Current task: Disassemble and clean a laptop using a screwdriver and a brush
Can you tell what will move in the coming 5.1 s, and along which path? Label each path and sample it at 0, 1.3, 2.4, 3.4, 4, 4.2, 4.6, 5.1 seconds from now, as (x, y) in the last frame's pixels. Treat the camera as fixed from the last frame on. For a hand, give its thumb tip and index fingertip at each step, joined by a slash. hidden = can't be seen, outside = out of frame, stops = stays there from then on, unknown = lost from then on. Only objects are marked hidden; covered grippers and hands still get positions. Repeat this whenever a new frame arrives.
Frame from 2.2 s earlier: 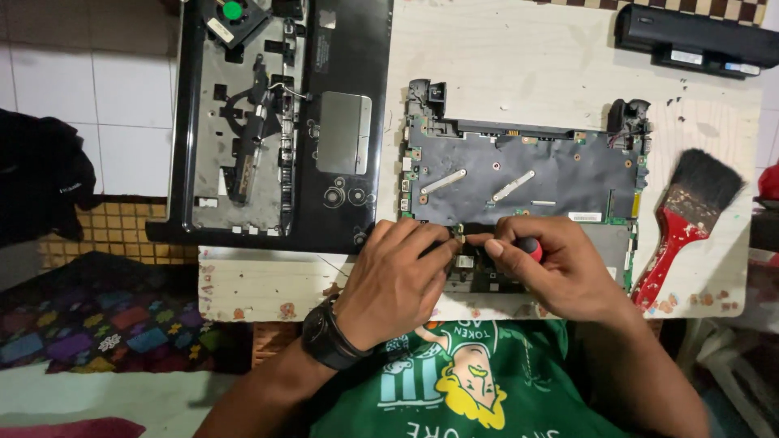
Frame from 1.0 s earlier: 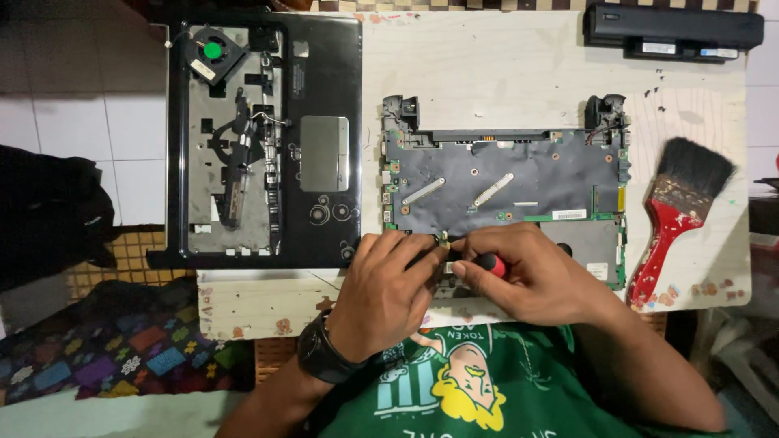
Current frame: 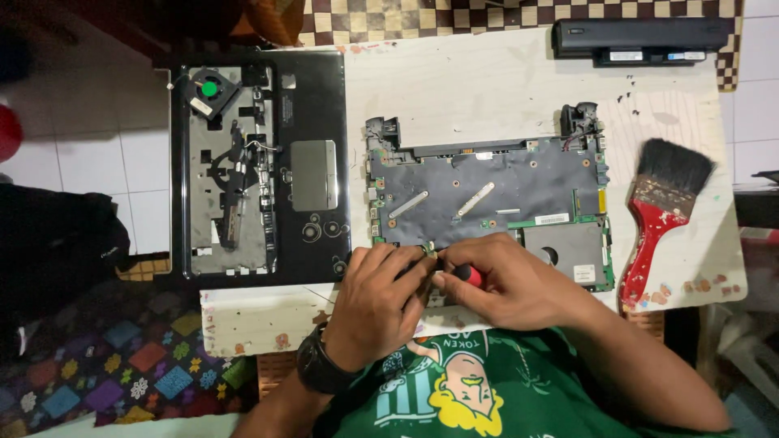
red-handled screwdriver: (467, 275) (479, 254) (480, 251) (487, 251) (483, 255) stops
left hand: (423, 285)/(432, 258) (422, 281)/(429, 257) (420, 280)/(430, 262) (433, 267)/(431, 262) stops
right hand: (435, 278)/(468, 294) (443, 263)/(461, 283) (444, 260)/(480, 278) (450, 260)/(483, 276) (448, 263)/(480, 281) (446, 265)/(480, 280) (446, 269)/(477, 285) (443, 266)/(468, 285)

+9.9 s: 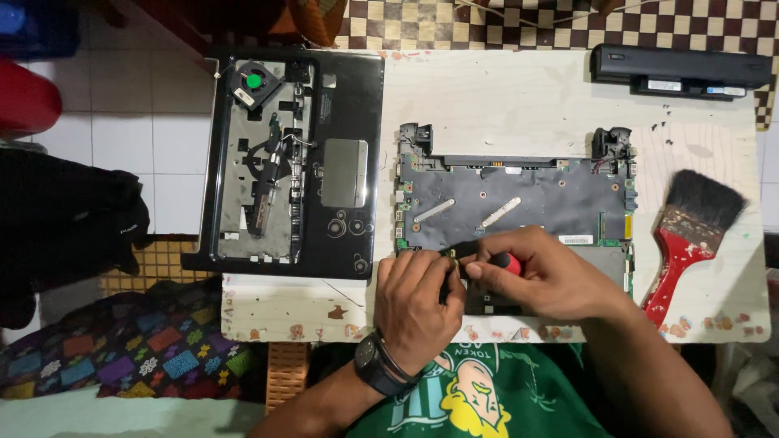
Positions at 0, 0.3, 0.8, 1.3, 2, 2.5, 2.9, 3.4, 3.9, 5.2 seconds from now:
red-handled screwdriver: (504, 263) (504, 263) (502, 266) (507, 261) (498, 265) (503, 264) (500, 264) (695, 260) (670, 263) (651, 258)
left hand: (455, 271)/(450, 272) (455, 272)/(451, 269) (455, 271)/(451, 272) (453, 272)/(451, 270) (453, 274)/(449, 273) (454, 270)/(450, 273) (455, 270)/(450, 274) (459, 270)/(459, 261) (440, 265)/(463, 260) (449, 273)/(449, 271)
right hand: (468, 270)/(504, 285) (467, 270)/(494, 291) (465, 273)/(491, 291) (469, 269)/(498, 287) (462, 272)/(492, 289) (466, 271)/(494, 289) (463, 273)/(482, 291) (644, 244)/(656, 278) (634, 253)/(628, 227) (621, 245)/(616, 221)

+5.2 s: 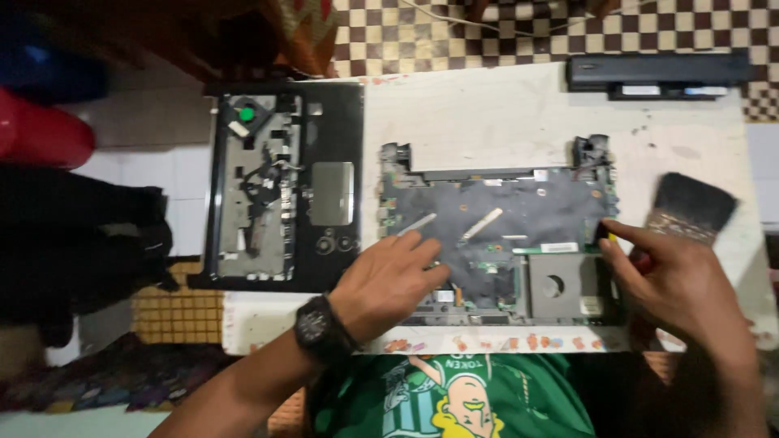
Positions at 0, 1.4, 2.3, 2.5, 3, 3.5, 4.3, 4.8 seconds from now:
left hand: (433, 282)/(434, 280) (440, 268)/(435, 271) (434, 260)/(434, 270) (432, 267)/(426, 278) (437, 273)/(436, 273) (436, 279)/(438, 279) (427, 268)/(441, 267) (432, 269)/(444, 268)

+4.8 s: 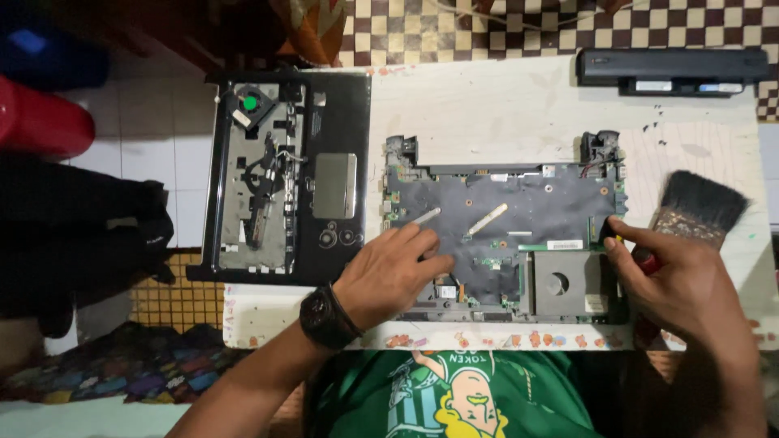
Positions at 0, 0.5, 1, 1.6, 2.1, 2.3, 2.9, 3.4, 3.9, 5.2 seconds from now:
red-handled screwdriver: (644, 259) (645, 259) (644, 258) (645, 258) (643, 258) (642, 259) (637, 259) (637, 262) (657, 263) (663, 268)
left hand: (435, 264)/(447, 264) (433, 267)/(444, 270) (439, 263)/(446, 273) (431, 262)/(446, 268) (436, 272)/(448, 267) (434, 280)/(449, 266) (479, 322)/(481, 300) (478, 330)/(481, 303) (424, 335)/(393, 291) (402, 306)/(398, 296)
right hand: (613, 249)/(612, 227) (611, 251)/(611, 222) (613, 248)/(612, 226) (611, 249)/(611, 225) (610, 249)/(611, 223) (609, 249)/(610, 225) (606, 251)/(608, 227) (605, 254)/(606, 230) (622, 254)/(634, 229) (623, 255)/(649, 274)

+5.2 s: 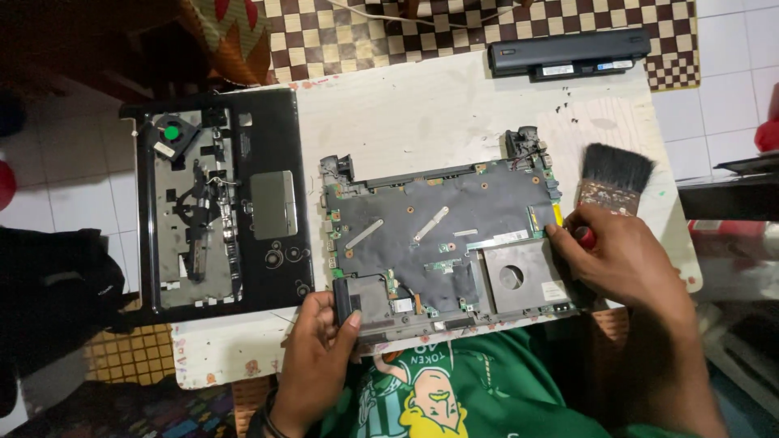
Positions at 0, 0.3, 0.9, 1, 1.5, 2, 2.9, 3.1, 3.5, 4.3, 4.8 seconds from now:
red-handled screwdriver: (584, 237) (581, 238) (671, 201) (680, 193) (668, 195) (655, 202) (654, 205) (654, 205) hidden hidden hidden
red paintbrush with black bristles: (606, 204) (606, 204) (606, 204) (606, 204) (606, 204) (606, 204) (601, 214) (619, 211) (677, 215) (622, 185) (600, 186)
right hand: (552, 230)/(578, 244) (549, 233)/(568, 241) (668, 212)/(658, 170) (665, 203)/(686, 165) (656, 204)/(668, 181) (642, 217)/(660, 194) (588, 237)/(613, 206) (607, 236)/(625, 189) (695, 237)/(661, 225) (619, 186)/(619, 164) (578, 187)/(562, 165)

